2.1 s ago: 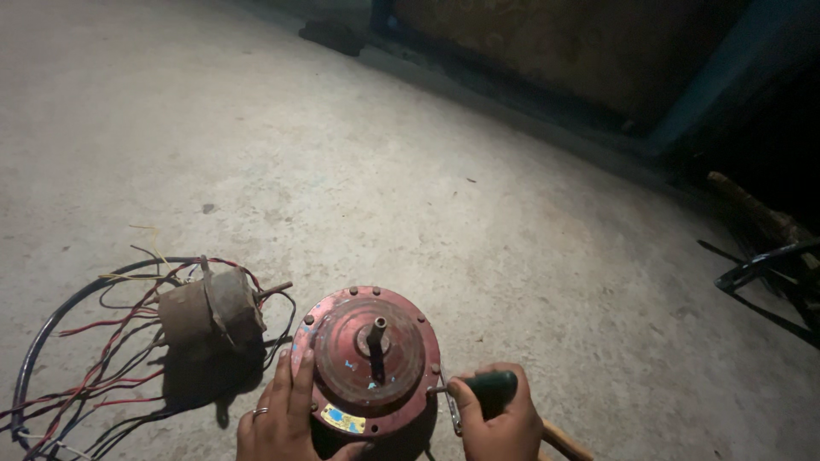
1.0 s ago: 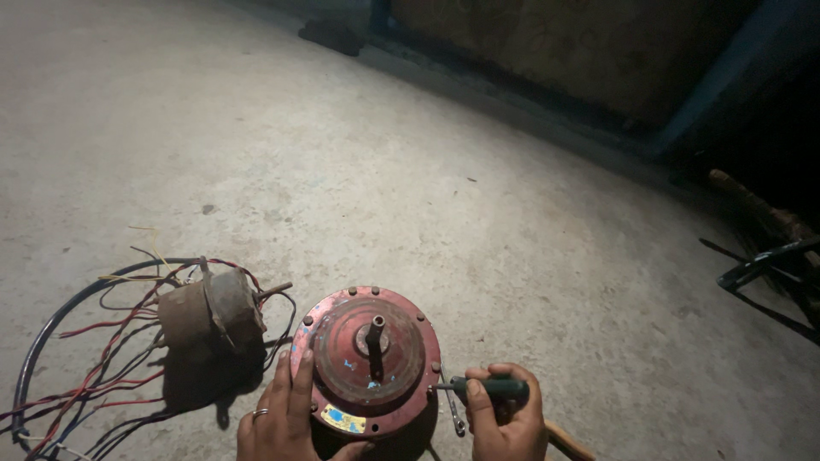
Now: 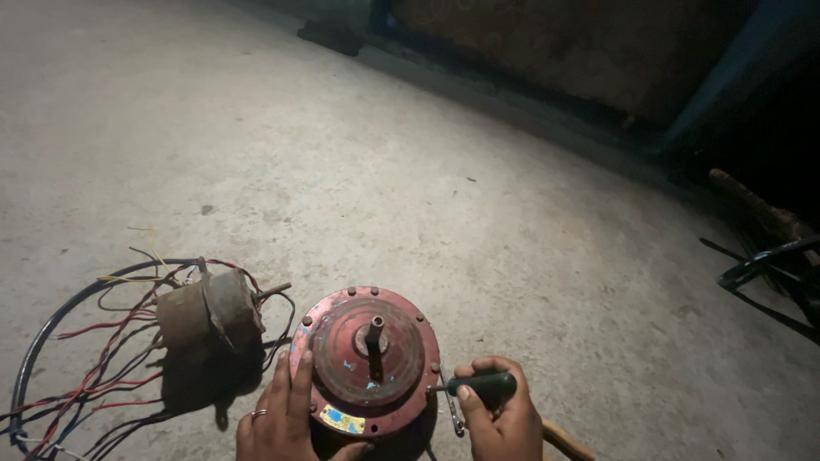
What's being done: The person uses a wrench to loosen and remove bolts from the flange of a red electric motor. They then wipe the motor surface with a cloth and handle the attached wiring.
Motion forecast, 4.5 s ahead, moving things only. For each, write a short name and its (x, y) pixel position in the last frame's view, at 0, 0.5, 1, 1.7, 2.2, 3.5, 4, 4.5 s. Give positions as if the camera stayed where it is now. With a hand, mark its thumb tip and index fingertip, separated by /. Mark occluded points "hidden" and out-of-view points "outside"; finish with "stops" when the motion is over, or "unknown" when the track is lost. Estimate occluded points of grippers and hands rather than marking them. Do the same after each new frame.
green-handled screwdriver: (479, 385) (482, 389) (490, 408) hidden hidden hidden hidden hidden
right hand: (466, 386)/(481, 367) (450, 374)/(471, 387) (469, 384)/(487, 410) (443, 401)/(449, 373) (426, 397)/(439, 379) (424, 394)/(435, 385) (425, 395)/(432, 378) (430, 394)/(433, 378)

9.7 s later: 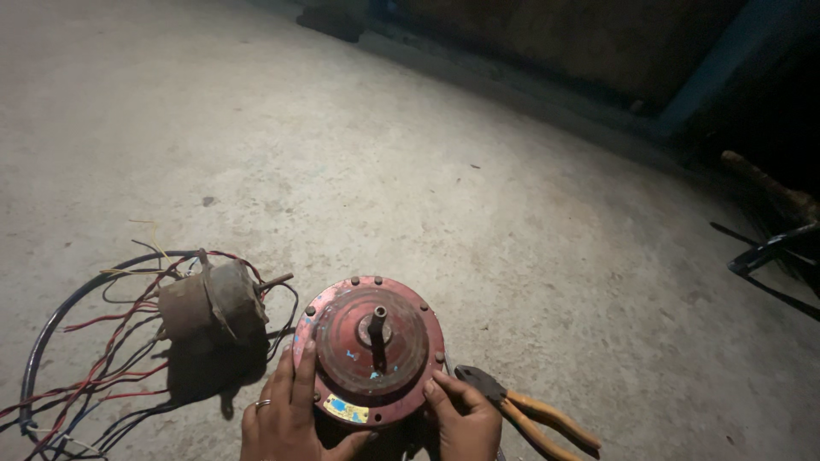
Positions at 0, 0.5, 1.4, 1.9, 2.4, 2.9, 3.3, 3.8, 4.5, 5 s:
green-handled screwdriver: hidden hidden hidden hidden hidden hidden (418, 436) (455, 407) (491, 387) (482, 390)
right hand: (429, 385)/(435, 375) (431, 385)/(436, 379) (433, 387)/(436, 375) (430, 388)/(437, 375) (428, 384)/(438, 371) (432, 397)/(440, 408) (408, 438)/(435, 420) (447, 425)/(451, 419) (474, 383)/(477, 373) (457, 387)/(467, 372)

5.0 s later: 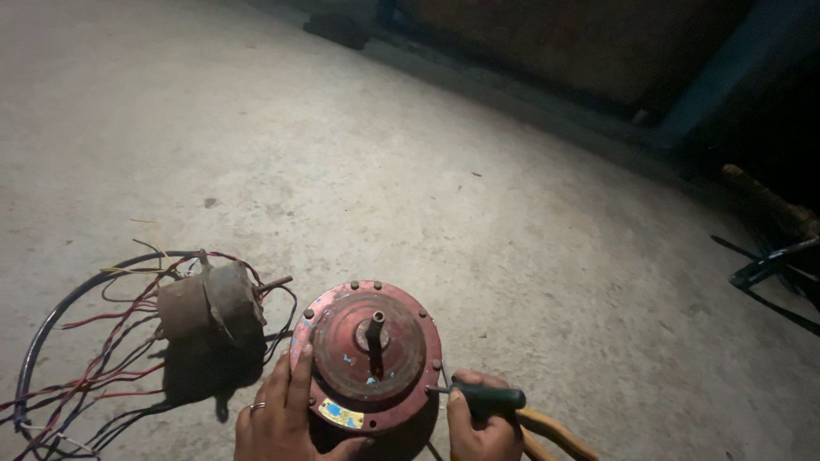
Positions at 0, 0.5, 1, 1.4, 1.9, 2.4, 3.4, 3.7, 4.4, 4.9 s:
right hand: (456, 394)/(467, 379) (442, 379)/(461, 393) (476, 380)/(505, 360) (473, 405)/(501, 398) (479, 411)/(478, 382) (481, 398)/(487, 382) (472, 386)/(489, 379) (453, 379)/(476, 375) (479, 389)/(485, 397) (481, 390)/(506, 388)

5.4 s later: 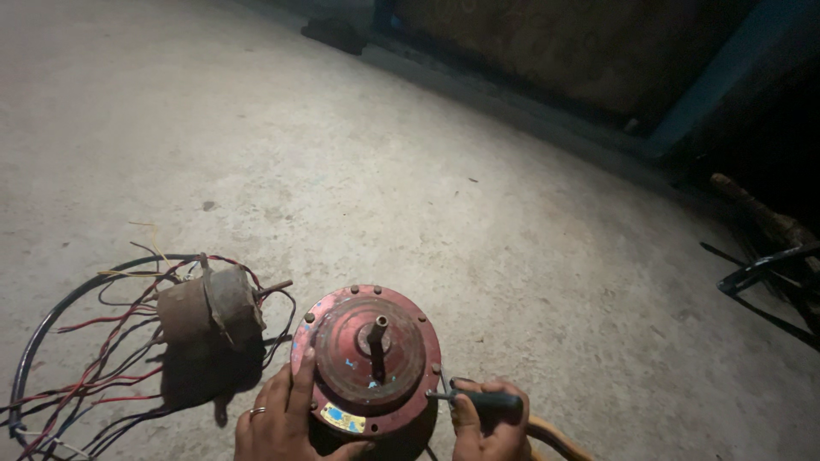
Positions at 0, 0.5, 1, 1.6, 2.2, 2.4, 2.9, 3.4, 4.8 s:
green-handled screwdriver: (480, 401) (476, 398) (491, 418) (484, 409) (476, 398) (468, 388) (484, 411) (449, 405) (444, 392)
right hand: (464, 391)/(489, 384) (451, 388)/(479, 388) (482, 400)/(502, 407) (465, 395)/(493, 396) (450, 387)/(471, 379) (441, 382)/(450, 382) (468, 392)/(467, 396) (446, 416)/(475, 402) (476, 458)/(478, 439)

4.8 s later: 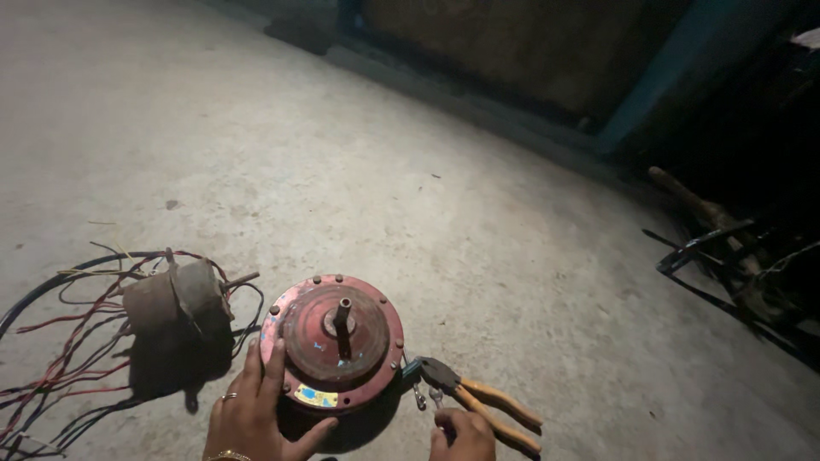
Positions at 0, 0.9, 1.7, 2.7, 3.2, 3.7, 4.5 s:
open-ended steel wrench: (439, 406) (439, 406) (439, 406) (443, 413) (435, 414) (435, 418) (427, 424)
dark hex bolt: hidden (376, 392) (354, 398) stops
left hand: (329, 423)/(278, 332) (320, 427)/(276, 322) (318, 432)/(272, 324) (319, 434)/(275, 325) (321, 434)/(274, 324) (327, 424)/(253, 332) (326, 420)/(259, 328)
right hand: (442, 432)/(443, 414) (383, 400)/(391, 379) (366, 408)/(369, 377) (446, 430)/(451, 400) (439, 429)/(450, 428) (442, 436)/(451, 439) (439, 401)/(456, 373)

